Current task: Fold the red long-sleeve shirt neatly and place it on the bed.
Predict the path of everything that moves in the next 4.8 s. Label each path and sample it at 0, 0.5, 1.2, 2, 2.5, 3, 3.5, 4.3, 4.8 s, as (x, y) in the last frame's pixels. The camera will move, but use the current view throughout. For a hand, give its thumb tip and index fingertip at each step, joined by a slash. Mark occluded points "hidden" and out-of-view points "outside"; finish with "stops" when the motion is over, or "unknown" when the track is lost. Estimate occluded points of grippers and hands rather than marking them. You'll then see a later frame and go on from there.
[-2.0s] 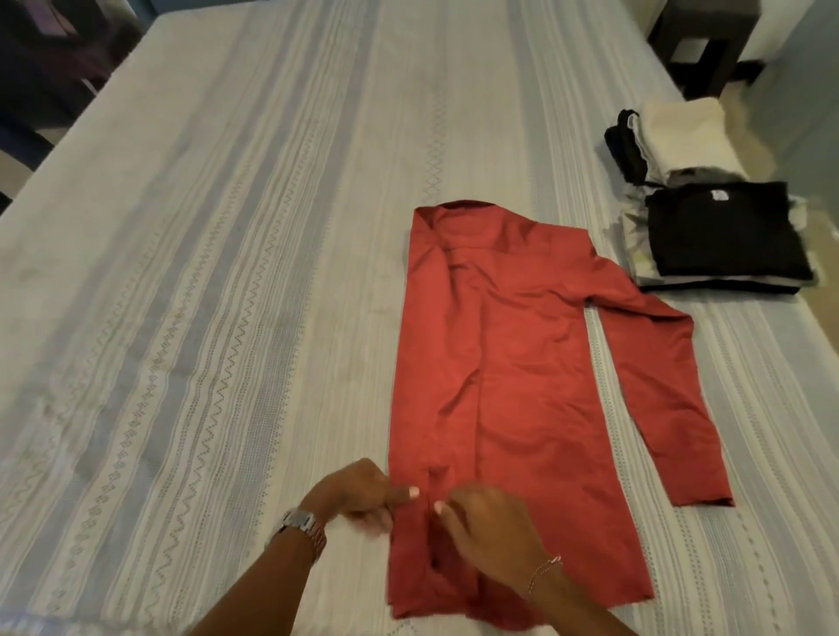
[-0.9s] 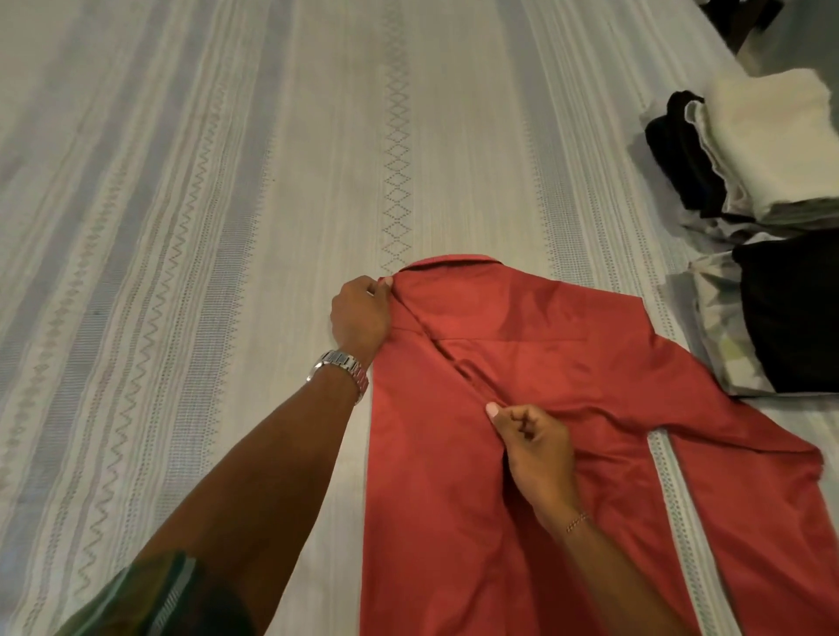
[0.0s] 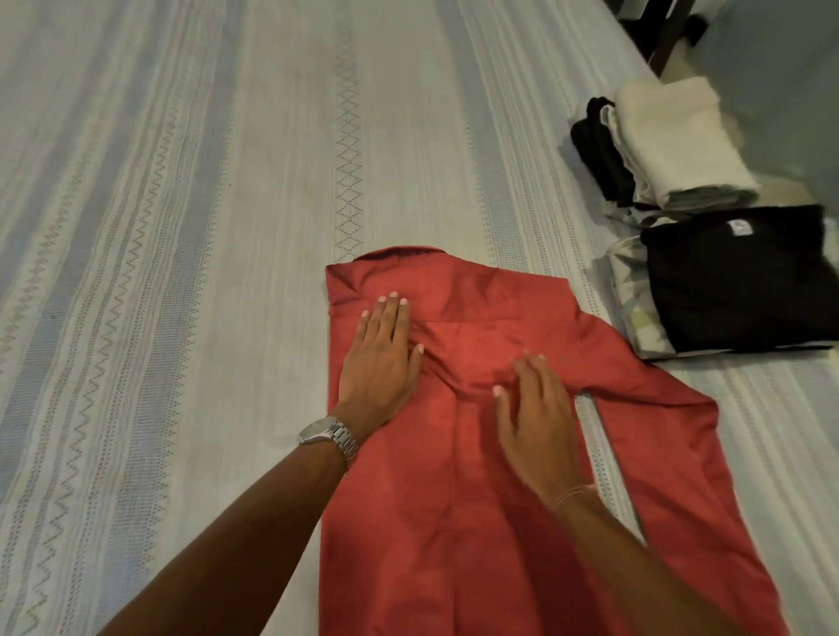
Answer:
red long-sleeve shirt: (472, 452) (479, 447) (489, 498) (508, 551) (461, 572) (449, 574) (433, 540) (447, 511) (429, 471)
left hand: (418, 345)/(401, 304) (489, 336)/(469, 289) (594, 458)/(599, 443) (609, 499)/(610, 483) (480, 505)/(483, 513) (469, 541)/(460, 542) (517, 536)/(501, 471) (494, 442)/(501, 438) (315, 355)/(342, 348)
right hand: (503, 389)/(516, 365) (557, 274)/(564, 282) (584, 521)/(605, 514) outside outside outside outside (570, 366)/(569, 383) (487, 350)/(487, 328)

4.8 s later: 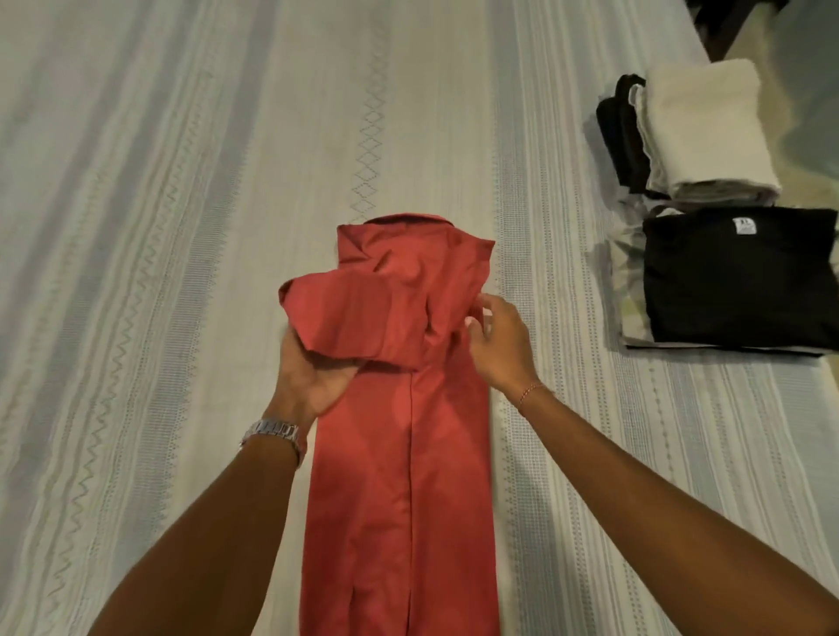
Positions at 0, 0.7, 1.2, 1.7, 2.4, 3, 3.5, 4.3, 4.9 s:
red long-sleeve shirt: (406, 420) (399, 405) (395, 420) (393, 444) (398, 498) (400, 560) (402, 529) (403, 513) (409, 471)
left hand: (313, 306)/(340, 303) (277, 337)/(291, 334) (321, 320)/(332, 314) (352, 315)/(372, 299) (419, 492)/(428, 530) (416, 565)/(452, 608) (419, 599)/(441, 572) outside (394, 460)/(363, 475)
right hand: (469, 319)/(473, 299) (386, 360)/(418, 289) (351, 395)/(382, 326) (366, 400)/(386, 407) (432, 597)/(430, 563) outside outside/(429, 627) outside/(470, 632) (498, 430)/(507, 417)

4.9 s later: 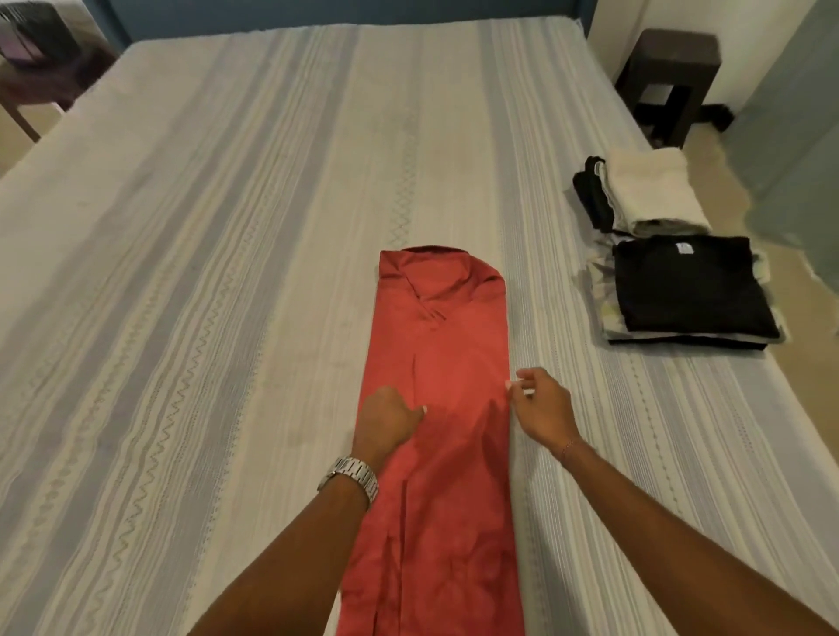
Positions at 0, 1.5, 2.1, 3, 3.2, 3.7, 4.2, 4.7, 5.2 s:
red long-sleeve shirt: (437, 426) (432, 397) (430, 448) (428, 382) (431, 372) (431, 377) (447, 438) (448, 365) (443, 372)
left hand: (427, 405)/(401, 419) (414, 344)/(391, 349) (397, 519)/(370, 526) (338, 393)/(351, 403) (354, 406)/(344, 426) (375, 471)/(368, 478) (368, 510)/(379, 496) (383, 300)/(384, 312) (436, 358)/(433, 327)
right hand: (508, 381)/(515, 377) (410, 417)/(422, 392) (474, 568)/(496, 585) (518, 374)/(499, 390) (501, 402)/(511, 410) (486, 464)/(502, 478) (534, 501)/(521, 502) (496, 299)/(503, 313) (447, 343)/(456, 317)

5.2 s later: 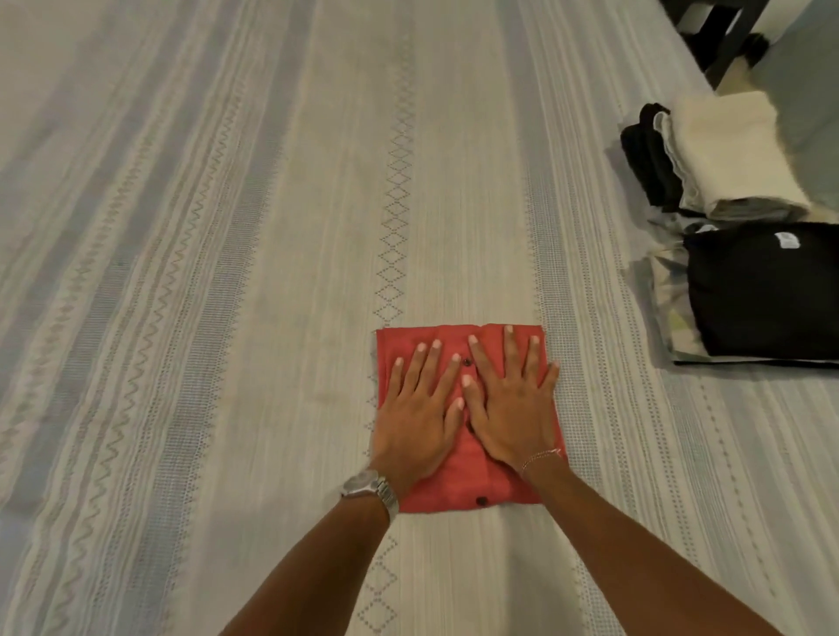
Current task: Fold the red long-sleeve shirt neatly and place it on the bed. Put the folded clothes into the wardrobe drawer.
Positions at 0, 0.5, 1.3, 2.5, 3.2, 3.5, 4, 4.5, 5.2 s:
red long-sleeve shirt: (465, 417) (472, 416) (612, 450) outside outside stops
left hand: (456, 398)/(451, 353) (406, 366)/(402, 381) (493, 364)/(551, 387) (816, 467)/(771, 431) unknown
right hand: (470, 376)/(479, 337) (425, 398)/(456, 360) (697, 391)/(672, 371) outside unknown

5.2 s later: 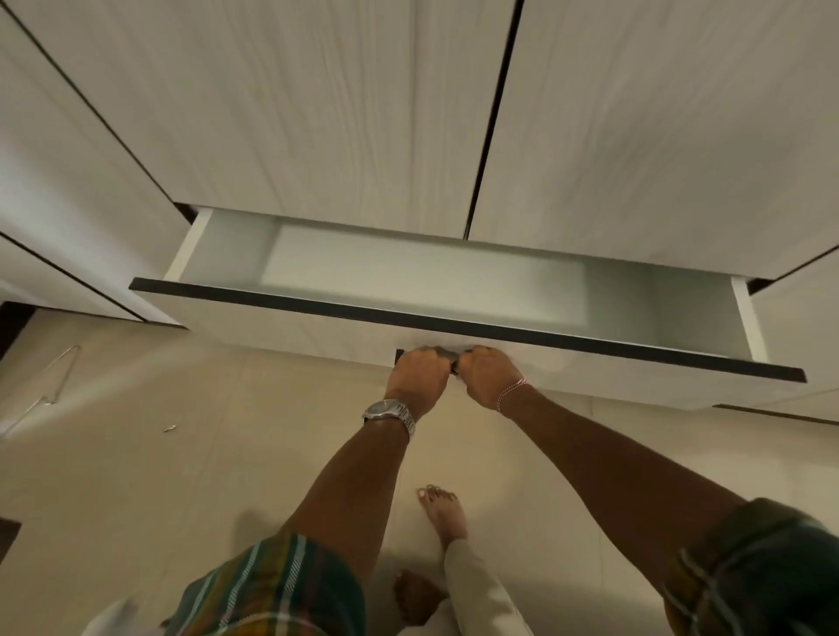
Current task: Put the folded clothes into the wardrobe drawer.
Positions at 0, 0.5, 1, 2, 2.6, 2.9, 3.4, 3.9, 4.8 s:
red long-sleeve shirt: outside outside outside outside outside outside outside (105, 311) (257, 360)
wardrobe drawer with black handle: (452, 312) (450, 387) (470, 420) hidden hidden hidden (417, 356) stops
left hand: (440, 359)/(443, 359) (418, 479)/(423, 474) (348, 519)/(342, 496) outside outside outside outside outside/(4, 304) (176, 339)/(166, 328)
right hand: (467, 368)/(462, 364) (457, 486)/(450, 478) (375, 521)/(374, 487) outside outside outside outside (158, 255)/(183, 257) (199, 312)/(216, 287)

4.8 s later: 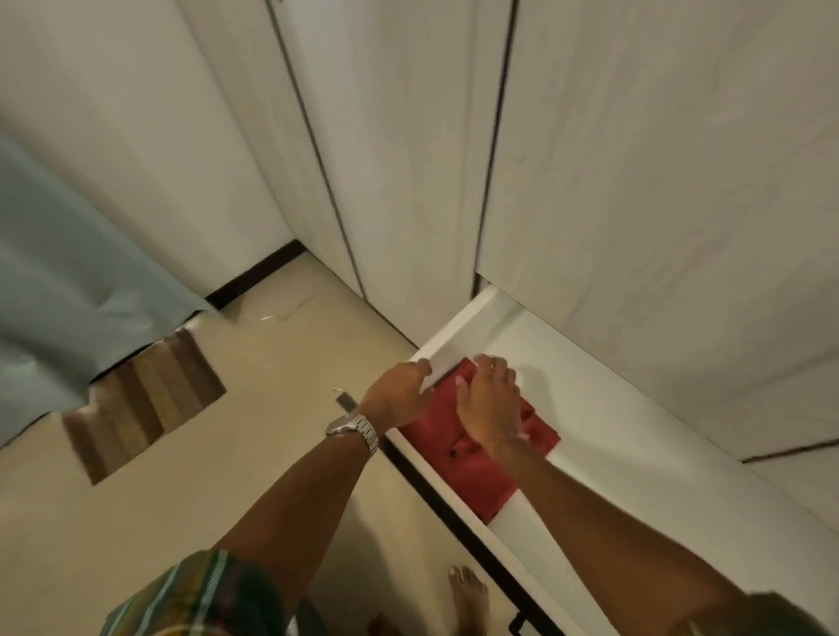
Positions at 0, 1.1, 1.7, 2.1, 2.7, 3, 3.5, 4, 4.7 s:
red long-sleeve shirt: (475, 439) hidden hidden hidden hidden hidden (469, 455) stops
stack of folded shirts with black T-shirt on top: outside outside outside outside outside outside (566, 484) (607, 554) outside
left hand: (430, 388)/(423, 371) outside outside outside outside outside (492, 365)/(486, 394) (573, 466)/(543, 472) (324, 398)/(294, 348)
right hand: (458, 379)/(476, 362) outside outside outside outside outside (666, 424)/(647, 410) (672, 566)/(662, 572) (349, 361)/(386, 318)

